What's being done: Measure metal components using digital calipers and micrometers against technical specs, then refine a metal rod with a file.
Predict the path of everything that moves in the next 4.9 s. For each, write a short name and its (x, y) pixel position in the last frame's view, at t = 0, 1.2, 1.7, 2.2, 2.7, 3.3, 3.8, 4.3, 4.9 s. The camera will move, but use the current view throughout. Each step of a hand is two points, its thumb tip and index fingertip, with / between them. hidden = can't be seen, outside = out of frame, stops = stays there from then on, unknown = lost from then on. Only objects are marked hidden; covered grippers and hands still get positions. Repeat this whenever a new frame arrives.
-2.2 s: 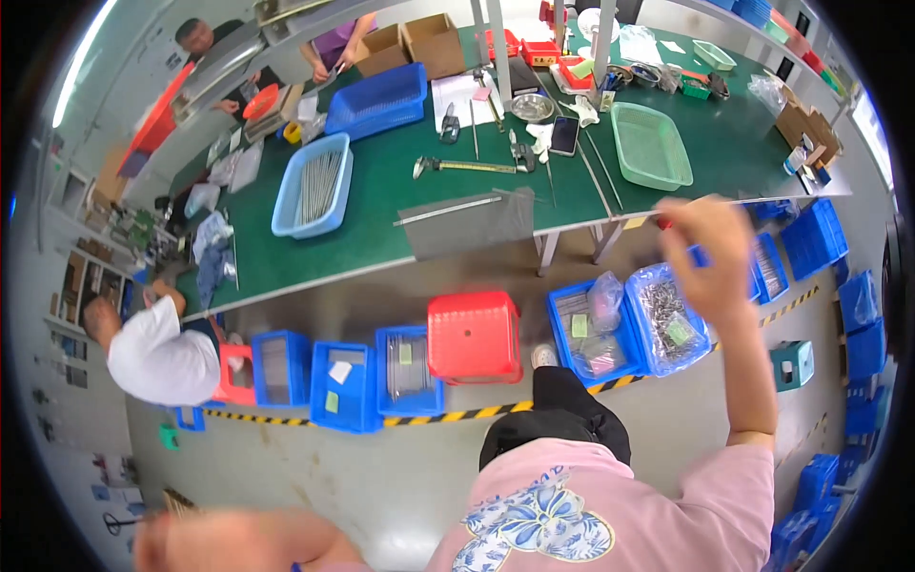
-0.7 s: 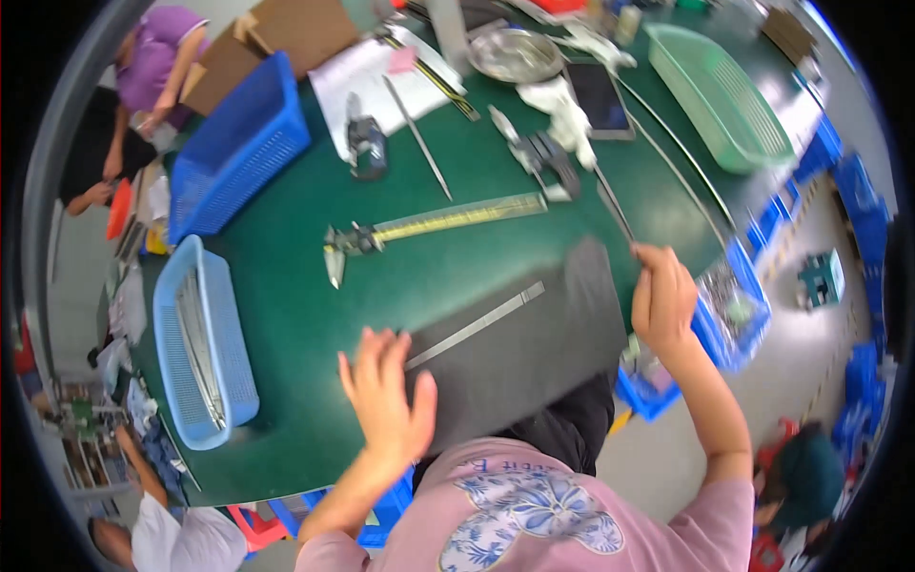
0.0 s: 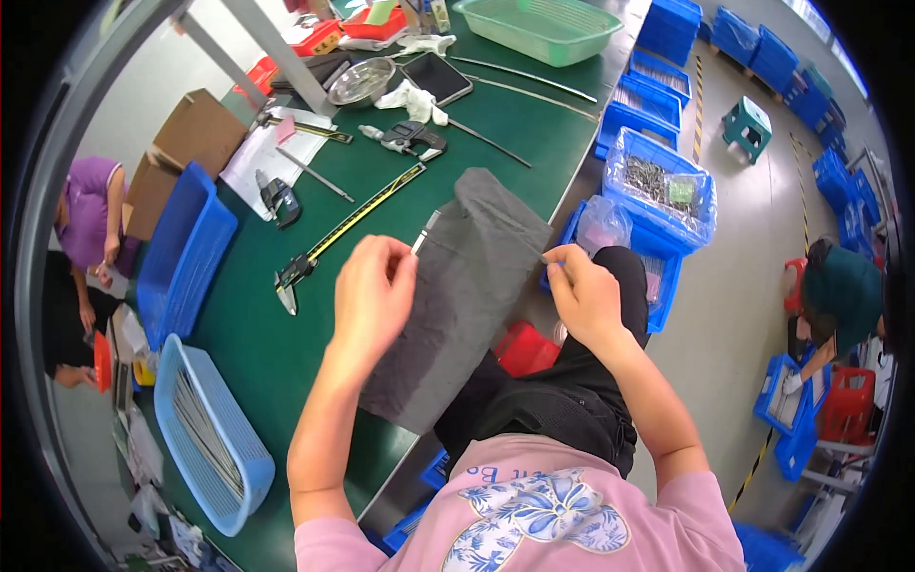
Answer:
thin steel rod with collar: (393, 282) (436, 321) stops
flat metal hand file: hidden (507, 296) (503, 291) (510, 300) (496, 283) (495, 284) (512, 300) (497, 282) (492, 277)
left hand: (418, 263)/(411, 265) (484, 293)/(483, 285) stops
right hand: (555, 267)/(555, 257) (531, 319)/(530, 314) (535, 322)/(523, 306) (538, 325)/(520, 301) (537, 325)/(519, 300) (543, 327)/(522, 302) (543, 331)/(522, 300) (544, 333)/(520, 302) (539, 327)/(516, 297)

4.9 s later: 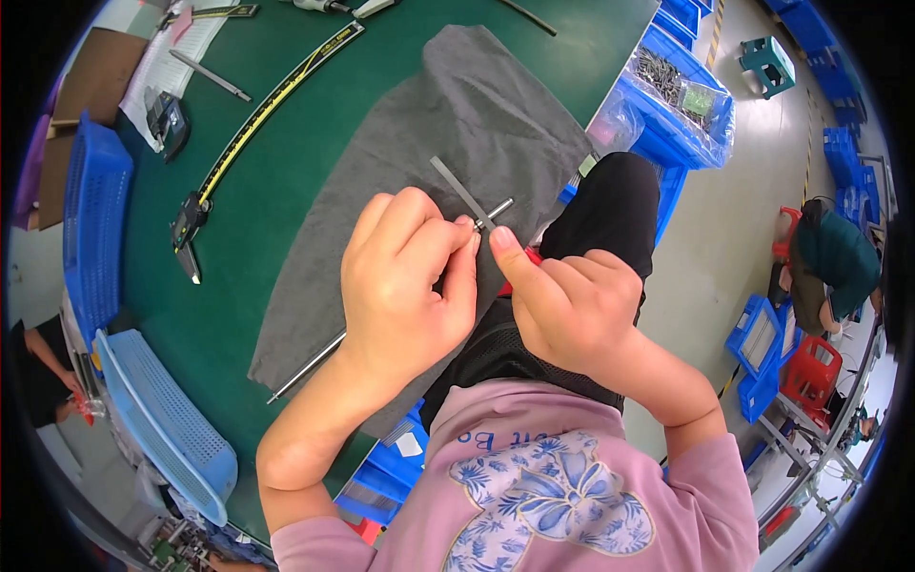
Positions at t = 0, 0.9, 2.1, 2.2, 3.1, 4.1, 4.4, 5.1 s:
thin steel rod with collar: (392, 296) (393, 294) (393, 352) (393, 354) (422, 272) (419, 288) (422, 290) (433, 285)
flat metal hand file: (475, 207) (585, 217) (595, 195) (599, 201) (602, 127) (541, 138) (561, 141) (538, 226)
left hand: (464, 238)/(460, 243) (464, 236)/(459, 241) (487, 307)/(479, 296) (488, 311)/(479, 300) (502, 217)/(499, 202) (497, 224)/(499, 222) (501, 234)/(503, 219) (503, 234)/(507, 224)
right hand: (544, 289)/(514, 248) (562, 233)/(573, 210) (560, 262)/(547, 254) (561, 268)/(549, 257) (591, 160)/(584, 161) (550, 166)/(572, 204) (557, 173)/(543, 186) (565, 268)/(556, 266)

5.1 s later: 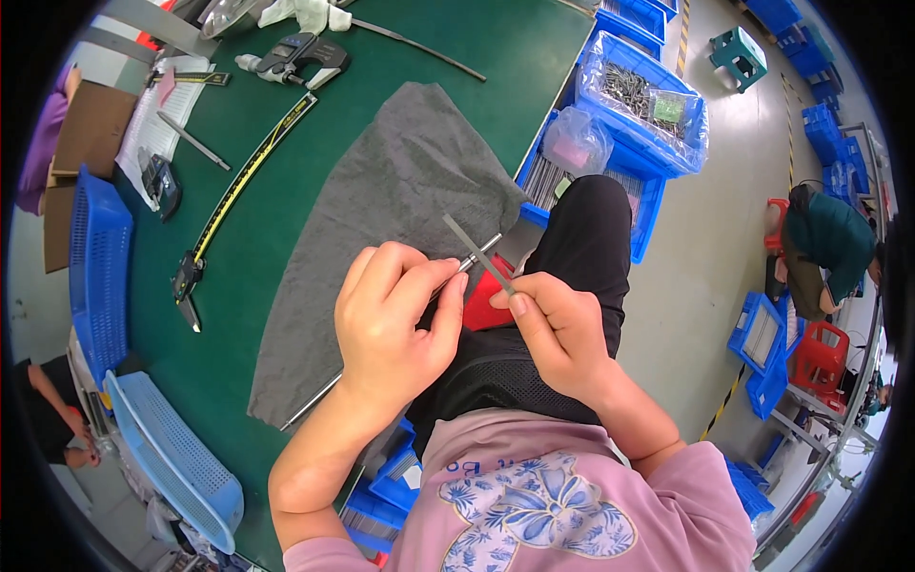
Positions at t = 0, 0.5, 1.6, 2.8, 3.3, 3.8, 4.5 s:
flat metal hand file: (489, 266) (485, 263) (465, 257) (463, 250) (478, 264) (493, 278) (525, 174)
right hand: (518, 302)/(510, 301) (510, 298)/(504, 294) (502, 299)/(496, 295) (495, 302)/(500, 301) (504, 300)/(507, 297) (510, 307)/(512, 301) (510, 220)/(520, 204)

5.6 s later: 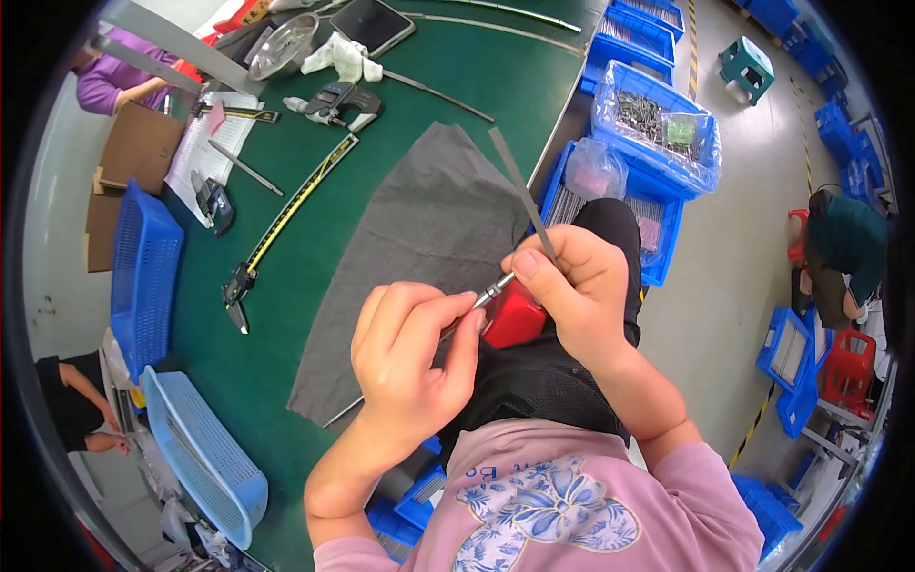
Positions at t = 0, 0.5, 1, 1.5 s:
thin steel rod with collar: (423, 352) (400, 386) stops
flat metal hand file: (529, 204) (535, 227) (539, 225) (523, 233)
left hand: (468, 311)/(466, 303) (460, 354)/(449, 341) stops
right hand: (518, 257)/(515, 269) (512, 293)/(513, 300) (514, 290)/(518, 294) (508, 295)/(511, 286)

